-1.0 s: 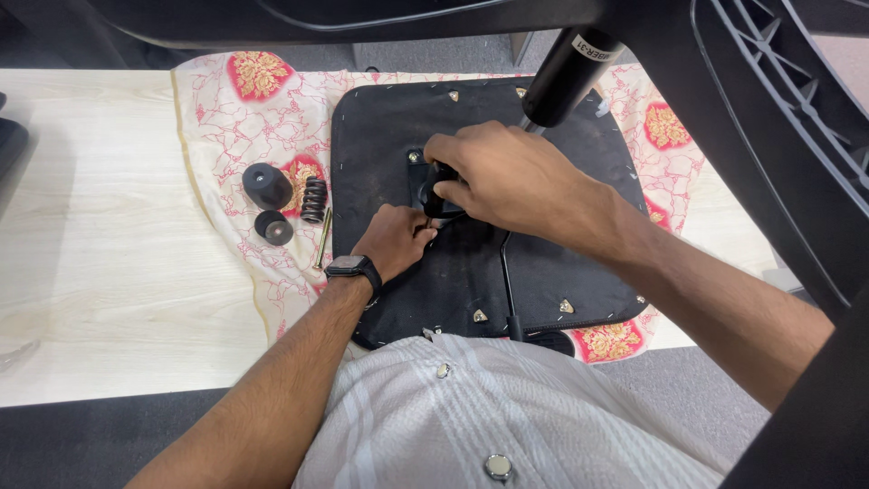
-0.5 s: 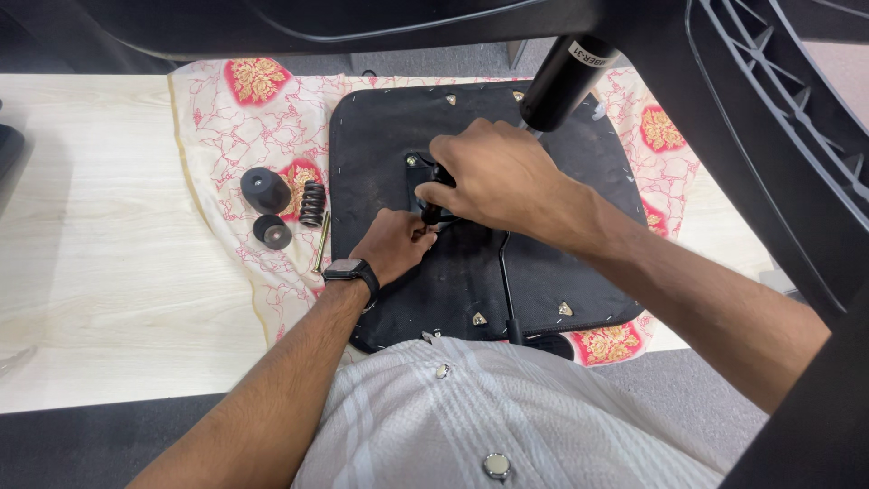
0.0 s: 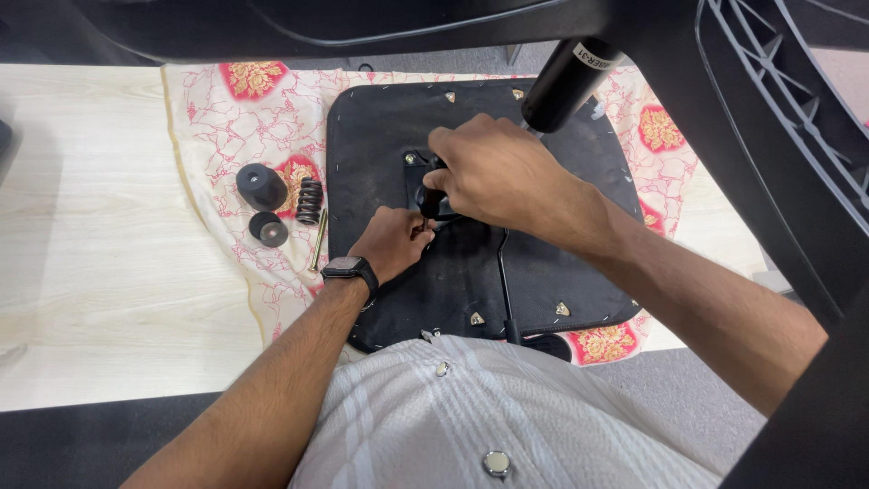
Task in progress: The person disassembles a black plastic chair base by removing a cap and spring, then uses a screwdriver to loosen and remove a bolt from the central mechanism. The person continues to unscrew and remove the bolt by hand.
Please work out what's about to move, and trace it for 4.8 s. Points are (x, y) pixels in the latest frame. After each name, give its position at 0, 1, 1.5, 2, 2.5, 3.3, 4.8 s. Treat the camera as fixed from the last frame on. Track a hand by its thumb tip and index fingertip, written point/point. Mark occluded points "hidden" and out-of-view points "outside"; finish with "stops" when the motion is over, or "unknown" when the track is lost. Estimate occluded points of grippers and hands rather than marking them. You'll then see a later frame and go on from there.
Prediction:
black-handled screwdriver: (433, 198) (433, 207) (433, 199) (438, 206) (435, 214) (437, 208) (413, 257)
left hand: (431, 233)/(430, 231) (408, 238)/(420, 218) (425, 241)/(426, 234) (426, 242)/(426, 237) (426, 242)/(425, 237) (420, 241)/(426, 231) (402, 230)/(403, 200)
right hand: (431, 180)/(462, 175) (416, 196)/(459, 183) (437, 194)/(447, 169) (425, 185)/(472, 184) (432, 212)/(456, 192) (429, 194)/(466, 189) (412, 289)/(437, 263)

